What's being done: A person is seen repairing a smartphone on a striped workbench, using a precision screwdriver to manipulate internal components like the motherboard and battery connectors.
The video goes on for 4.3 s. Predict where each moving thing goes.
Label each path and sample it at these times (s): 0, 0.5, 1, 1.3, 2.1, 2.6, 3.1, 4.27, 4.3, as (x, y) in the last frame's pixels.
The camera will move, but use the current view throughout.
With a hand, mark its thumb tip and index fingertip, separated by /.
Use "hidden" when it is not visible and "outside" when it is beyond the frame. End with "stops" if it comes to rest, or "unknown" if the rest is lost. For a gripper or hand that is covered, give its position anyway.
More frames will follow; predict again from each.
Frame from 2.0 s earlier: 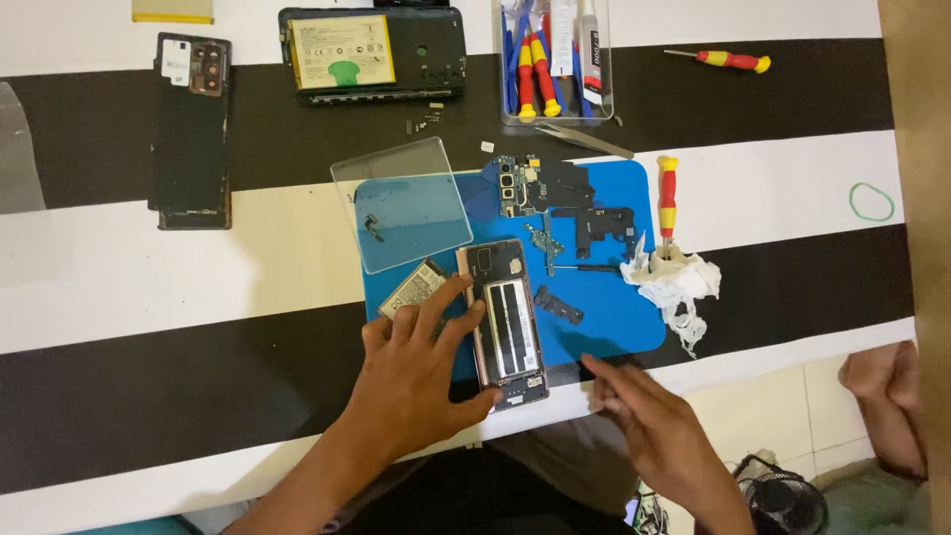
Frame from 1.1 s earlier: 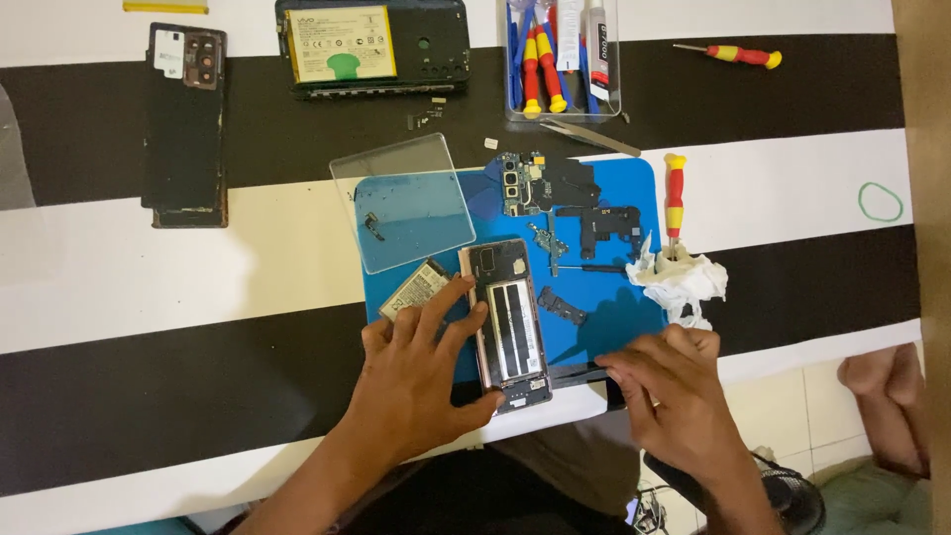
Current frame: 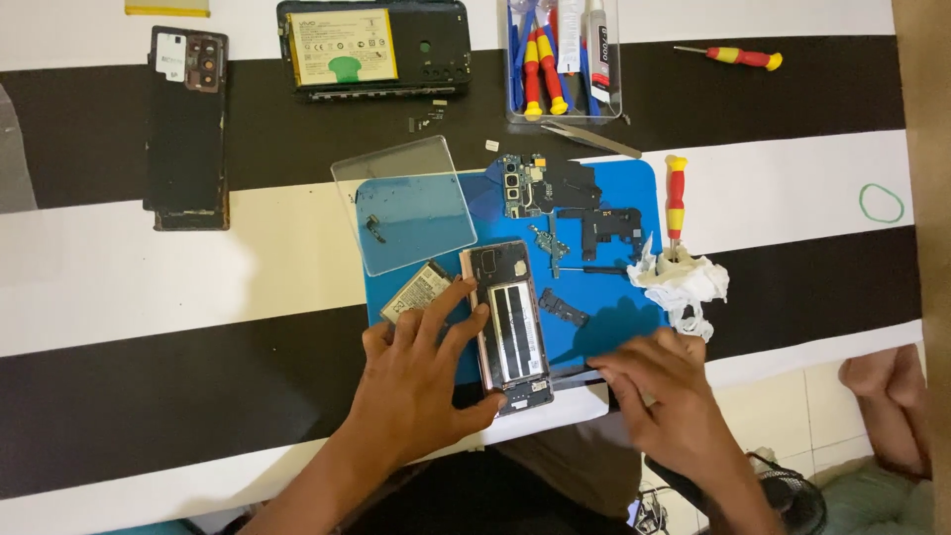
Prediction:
black metal tweezers: (582, 374) (581, 374) (570, 375) (568, 370) (563, 374) (556, 364) (556, 361) (559, 397) (558, 396)
right hand: (602, 379)/(590, 369) (602, 380)/(589, 364) (593, 373)/(577, 366) (595, 365)/(576, 362) (583, 377)/(571, 366) (579, 337)/(560, 360) (570, 330)/(559, 358) (583, 402)/(571, 403) (584, 402)/(571, 402)

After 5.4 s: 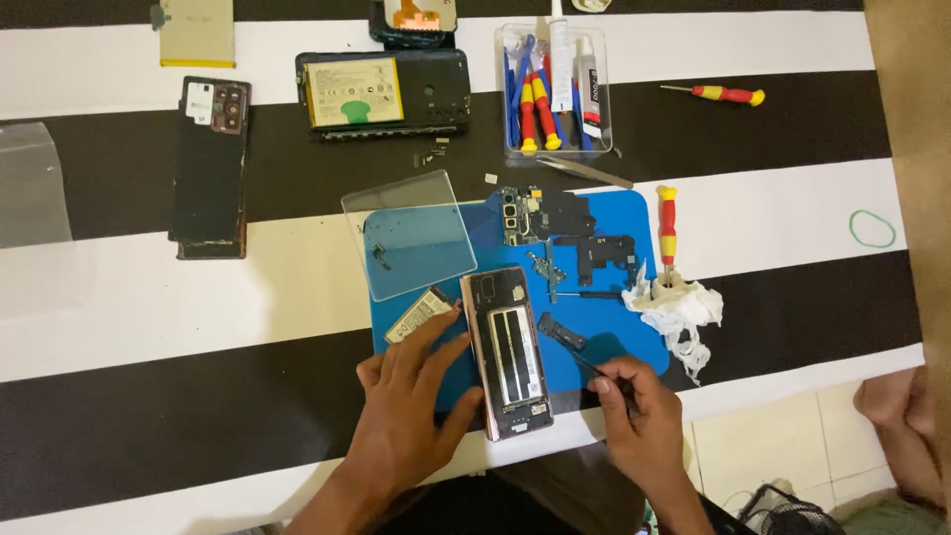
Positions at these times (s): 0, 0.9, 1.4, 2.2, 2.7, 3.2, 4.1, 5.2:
black metal tweezers: (594, 372) (591, 357) (590, 363) (561, 276) (602, 281) (586, 275) (696, 236) (434, 197)
left hand: (478, 394)/(465, 338) (462, 385)/(469, 353) (476, 388)/(472, 348) (469, 382)/(469, 345) (468, 382)/(469, 352) (458, 373)/(463, 344) (342, 203)/(353, 183) (359, 201)/(373, 184)
right hand: (602, 384)/(602, 370) (599, 377)/(602, 360) (594, 381)/(598, 361) (577, 289)/(559, 276) (616, 279)/(611, 268) (592, 283)/(591, 269) (715, 232)/(709, 229) (455, 210)/(444, 220)

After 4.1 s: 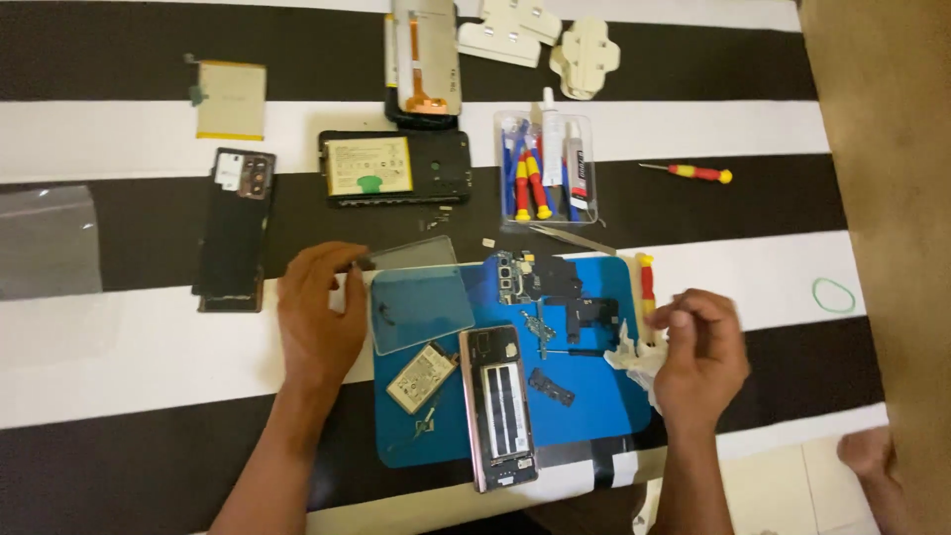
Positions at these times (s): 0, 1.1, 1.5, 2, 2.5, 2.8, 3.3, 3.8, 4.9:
black metal tweezers: (669, 311) (436, 266) (444, 265) (487, 293) (527, 325) (517, 322) stops
left hand: (352, 270)/(363, 253) (367, 267)/(381, 252) (367, 266)/(381, 252) (368, 267)/(381, 256) (398, 284)/(412, 273) stops
right hand: (685, 308)/(680, 305) (454, 279)/(444, 287) (452, 290)/(447, 295) (506, 279)/(481, 294) (542, 311)/(527, 322) (531, 310)/(518, 322) stops

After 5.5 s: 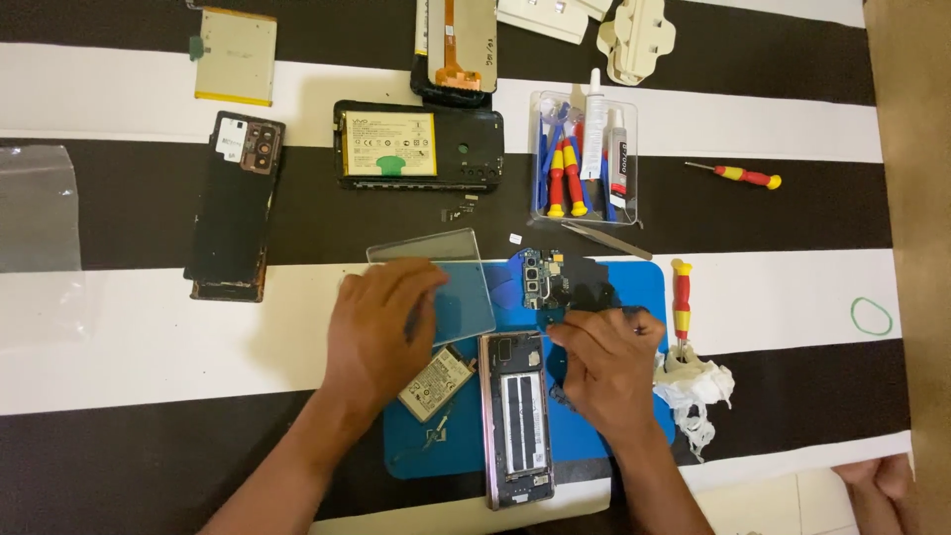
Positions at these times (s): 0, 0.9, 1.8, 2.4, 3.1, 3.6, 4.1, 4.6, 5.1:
black metal tweezers: (548, 331) (557, 330) (560, 327) (553, 331) (551, 334) (545, 348) (543, 353) (556, 342) (546, 357)
left hand: (427, 293)/(447, 279) (510, 365)/(530, 340) (502, 354)/(514, 328) (500, 354)/(514, 331) (498, 355)/(514, 332) (525, 357)/(513, 347) (525, 356)/(523, 349) (512, 337)/(510, 338) (507, 339)/(509, 337)
right hand: (568, 323)/(540, 335) (580, 331)/(560, 331) (574, 329)/(563, 324) (575, 333)/(558, 331) (574, 332)/(557, 332) (579, 343)/(549, 346) (575, 346)/(548, 351) (581, 330)/(557, 335) (563, 343)/(540, 359)

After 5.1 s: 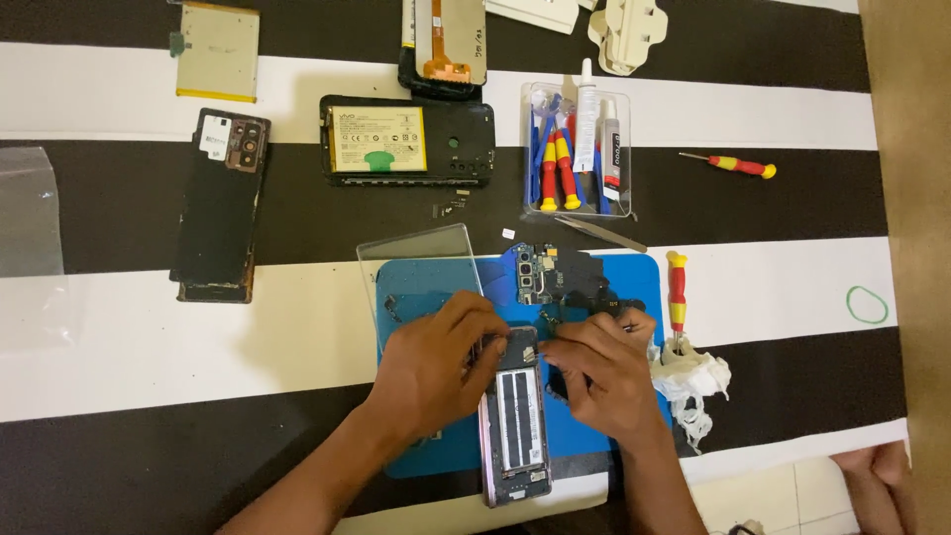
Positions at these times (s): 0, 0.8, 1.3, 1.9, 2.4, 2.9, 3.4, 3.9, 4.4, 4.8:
black metal tweezers: (539, 352) (540, 350) (545, 344) (550, 337) (548, 337) (591, 336) stops
left hand: (500, 335)/(501, 333) (518, 367)/(515, 348) (517, 376)/(516, 331) (496, 363)/(504, 342) (502, 366)/(501, 333) (503, 357)/(498, 329) (500, 352)/(500, 332) (497, 395)/(499, 342) (490, 403)/(499, 342) (491, 405)/(505, 337)
right hand: (556, 338)/(533, 355) (561, 330)/(539, 354) (565, 335)/(549, 345) (568, 322)/(549, 340) (564, 322)/(547, 340) (607, 324)/(590, 339) stops

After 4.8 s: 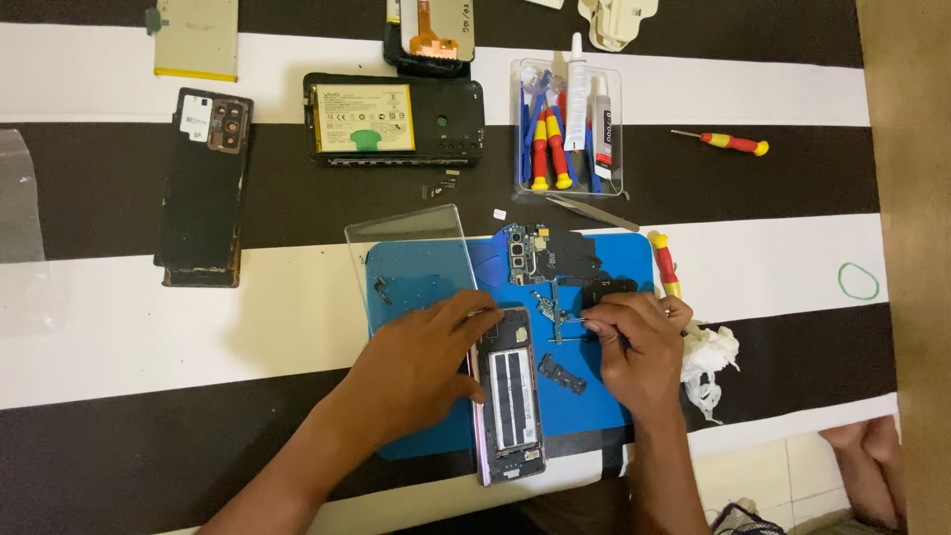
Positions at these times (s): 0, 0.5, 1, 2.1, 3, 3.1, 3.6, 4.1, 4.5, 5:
black metal tweezers: (578, 320) (578, 321) (579, 333) (538, 370) (532, 368) (531, 368) (524, 355) (527, 352) (520, 318) (506, 319)
tiny phone component: hidden hidden hidden (526, 367) (520, 355) (519, 355) (514, 354) (503, 347) (493, 323) (490, 323)
left hand: (484, 386)/(498, 319) (480, 380)/(497, 329) (504, 367)/(504, 317) (523, 377)/(525, 372) (507, 366)/(513, 365) (509, 368)/(514, 368) (509, 366)/(502, 363) (501, 360)/(502, 341) (480, 334)/(480, 316) (480, 334)/(481, 315)
right hand: (595, 305)/(581, 318) (593, 307)/(579, 322) (599, 328)/(585, 330) (570, 361)/(545, 369) (565, 363)/(540, 368) (562, 370)/(539, 369) (555, 359)/(531, 357) (557, 351)/(536, 354) (543, 326)/(522, 329) (543, 326)/(512, 330)

